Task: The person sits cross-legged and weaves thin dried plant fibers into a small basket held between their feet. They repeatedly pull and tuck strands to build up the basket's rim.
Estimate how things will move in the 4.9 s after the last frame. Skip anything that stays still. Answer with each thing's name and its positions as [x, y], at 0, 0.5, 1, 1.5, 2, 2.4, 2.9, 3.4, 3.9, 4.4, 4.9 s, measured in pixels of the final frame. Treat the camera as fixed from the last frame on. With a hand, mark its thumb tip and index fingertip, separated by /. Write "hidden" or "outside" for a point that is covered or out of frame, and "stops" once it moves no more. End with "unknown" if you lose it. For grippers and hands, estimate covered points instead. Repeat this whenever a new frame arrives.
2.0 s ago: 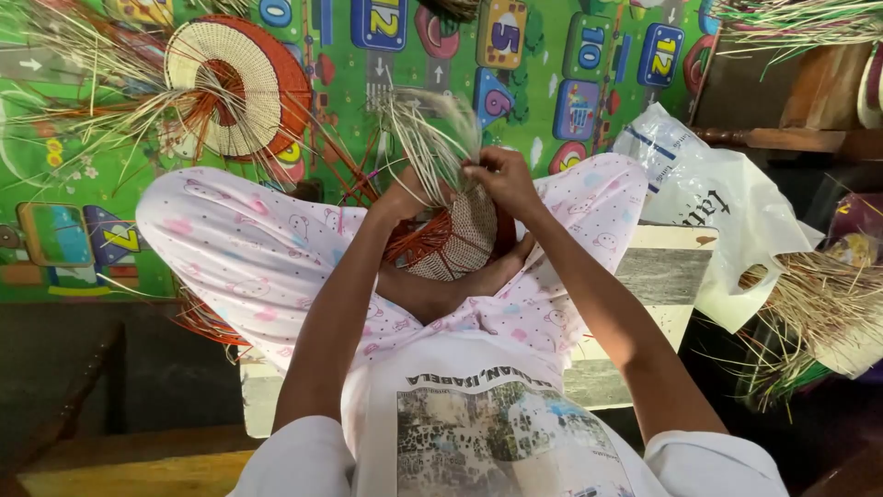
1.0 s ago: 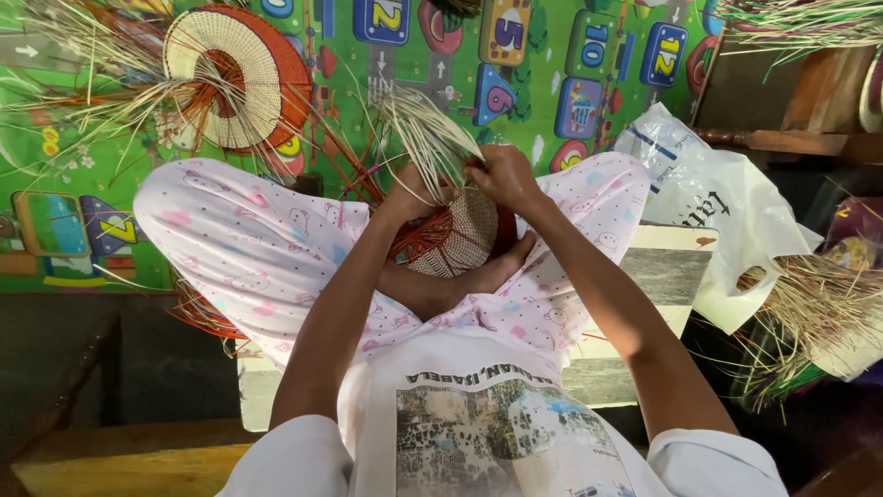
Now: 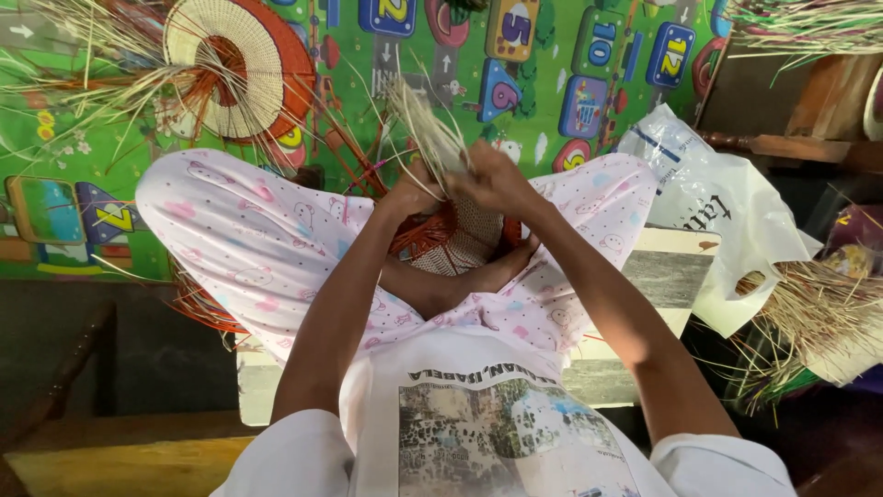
bunch of pale dried plant fibers: [429, 135] [435, 129] [437, 132] [437, 121] [441, 126] stops
left hand: [463, 186]/[452, 183] [463, 188]/[450, 174] [468, 196]/[461, 195] [481, 186]/[475, 179] [489, 179]/[479, 171] [482, 183]/[469, 167] [476, 178]/[467, 177] [471, 145]/[465, 179] [474, 171]/[468, 172] [484, 171]/[472, 173] [481, 175]/[471, 174]
right hand: [450, 180]/[468, 186] [462, 158]/[468, 154] [468, 165]/[482, 165] [464, 162]/[474, 160] [456, 167]/[462, 156] [489, 181]/[491, 178] [491, 182]/[495, 178] [483, 172]/[491, 163] [476, 158]/[484, 156] [476, 164]/[483, 157] [486, 184]/[490, 183]

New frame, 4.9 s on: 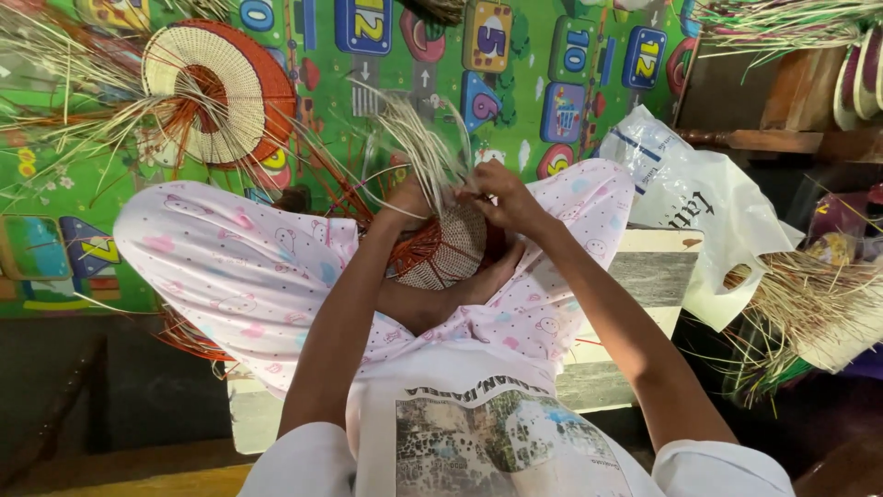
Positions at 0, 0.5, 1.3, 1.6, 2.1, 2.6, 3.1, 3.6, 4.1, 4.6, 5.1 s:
left hand: [458, 190]/[449, 189] [466, 194]/[449, 174] [457, 184]/[449, 178] [456, 184]/[443, 181] [472, 186]/[453, 178] [469, 189]/[459, 188] [462, 182]/[449, 183] [463, 188]/[451, 186] [448, 180]/[432, 191] [456, 172]/[444, 186] [391, 143]/[385, 152]
right hand: [463, 199]/[467, 198] [456, 187]/[460, 181] [469, 194]/[473, 194] [458, 168]/[459, 167] [453, 175]/[461, 173] [472, 160]/[472, 160] [463, 185]/[461, 171] [457, 165]/[457, 165] [468, 184]/[469, 180] [454, 153]/[452, 163] [459, 205]/[465, 197]

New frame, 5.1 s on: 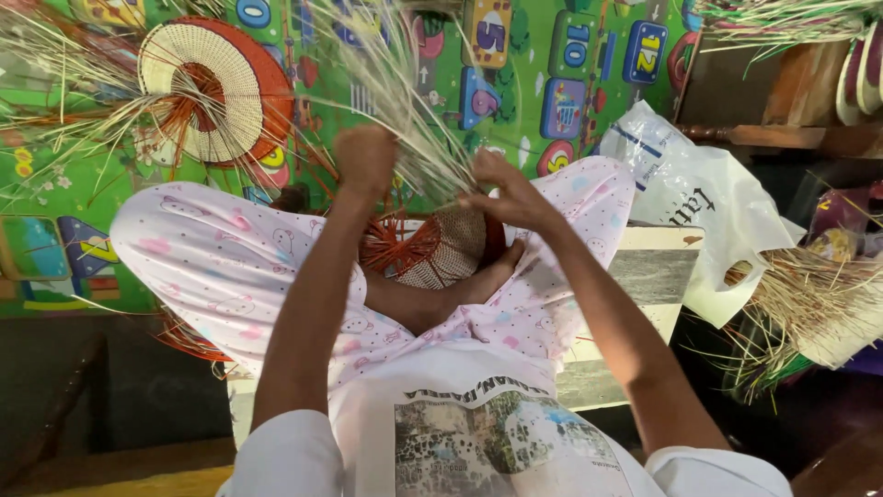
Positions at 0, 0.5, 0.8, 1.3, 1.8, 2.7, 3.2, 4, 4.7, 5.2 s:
small cream and red woven basket in progress: [441, 244] [439, 242] [439, 242] [452, 239] [448, 237] [447, 235] [447, 234] [449, 232] [457, 233] [451, 237]
bunch of pale dried plant fibers: [411, 131] [410, 170] [416, 169] [491, 229] [480, 229] stops
left hand: [388, 142]/[382, 151] [277, 79]/[261, 98] [230, 11]/[200, 16] [476, 180]/[462, 170] [473, 178]/[464, 171] [461, 173]/[462, 162] [460, 187]/[465, 178] [467, 169]/[462, 160] [470, 167]/[449, 175] [476, 169]/[467, 139]
right hand: [457, 206]/[463, 197] [537, 260]/[540, 261] [596, 387]/[581, 374] [526, 302]/[509, 293] [469, 217]/[471, 211] [499, 158]/[497, 152] [466, 158]/[464, 162] [477, 144]/[480, 154] [489, 108]/[477, 124] [510, 72]/[504, 83]

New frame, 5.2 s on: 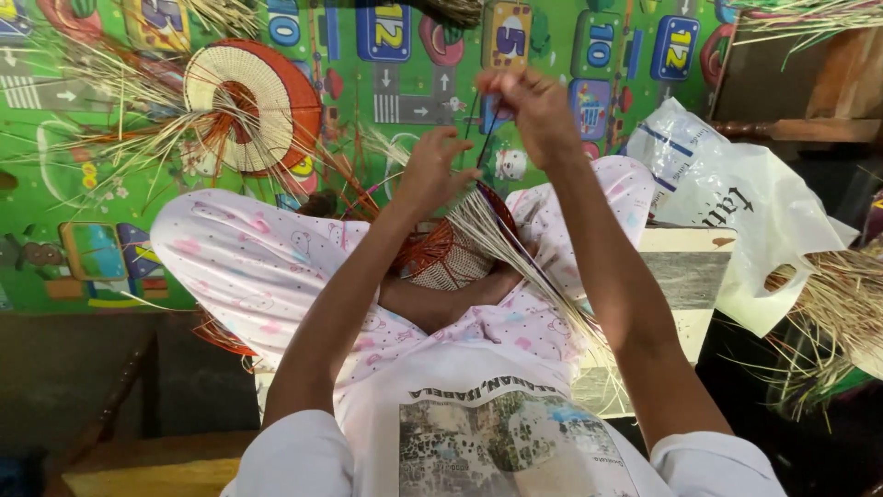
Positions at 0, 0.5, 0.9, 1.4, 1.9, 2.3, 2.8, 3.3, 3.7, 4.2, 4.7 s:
bunch of pale dried plant fibers: [487, 232] [487, 232] [487, 232] [487, 232] [487, 232] [487, 232] [474, 221] [457, 210] [471, 228] [440, 123] [422, 149]
left hand: [480, 174]/[471, 146] [417, 241]/[417, 247] [407, 250]/[413, 250] [285, 242]/[278, 232] [280, 419]/[283, 414] [349, 362]/[351, 364] [421, 145]/[432, 152] [325, 101]/[260, 63] [434, 212]/[438, 218] [442, 227]/[440, 224] [432, 213]/[428, 230]
right hand: [503, 80]/[498, 91] [475, 182]/[475, 182] [430, 262]/[430, 257] [433, 263]/[438, 263] [428, 251]/[430, 253] [496, 194]/[496, 192] [478, 193]/[476, 202] [468, 173]/[465, 169] [460, 223]/[459, 215] [455, 222]/[445, 200] [450, 197]/[471, 192]

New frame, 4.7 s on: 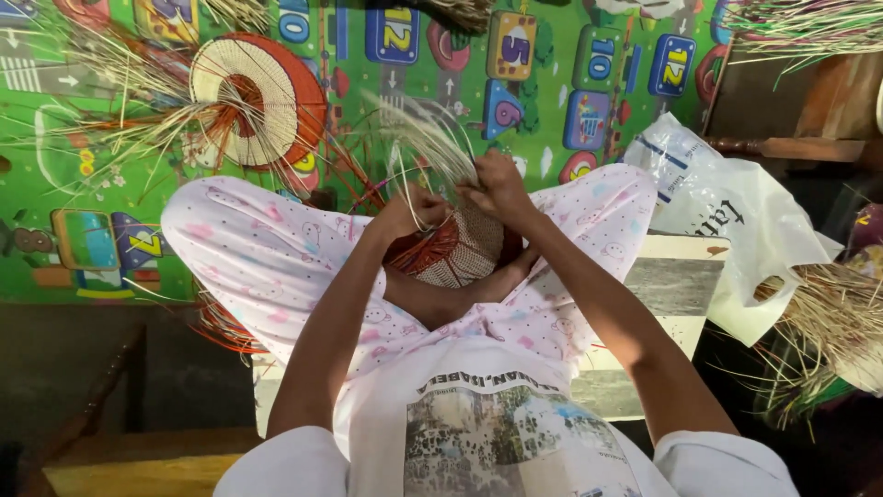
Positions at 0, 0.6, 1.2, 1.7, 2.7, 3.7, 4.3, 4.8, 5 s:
left hand: [443, 206]/[438, 224] [456, 210]/[446, 213] [450, 208]/[437, 216] [449, 198]/[442, 213] [458, 192]/[452, 201] [460, 192]/[456, 195] [464, 199]/[458, 198] stops
right hand: [459, 193]/[480, 189] [444, 196]/[449, 185] [455, 210]/[471, 206] [440, 165]/[447, 166] [449, 188]/[459, 180] [462, 186]/[468, 176] [470, 185]/[471, 183] [467, 186]/[465, 182] [456, 175]/[461, 169]

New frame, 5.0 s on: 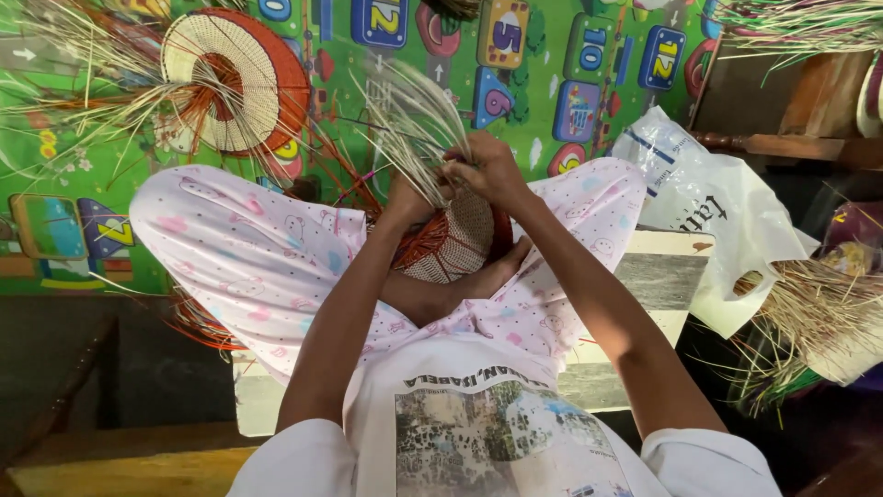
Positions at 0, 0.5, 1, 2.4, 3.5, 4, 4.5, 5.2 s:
left hand: [455, 192]/[443, 188] [458, 198]/[453, 191] [460, 188]/[454, 181] [466, 186]/[455, 179] [470, 183]/[452, 177] [462, 178]/[444, 171] stops
right hand: [447, 169]/[451, 163] [450, 170]/[465, 172] [468, 179]/[475, 177] [457, 157]/[462, 153] [450, 167]/[456, 161] [461, 170]/[469, 170] [473, 193]/[471, 187] [464, 150]/[462, 157]

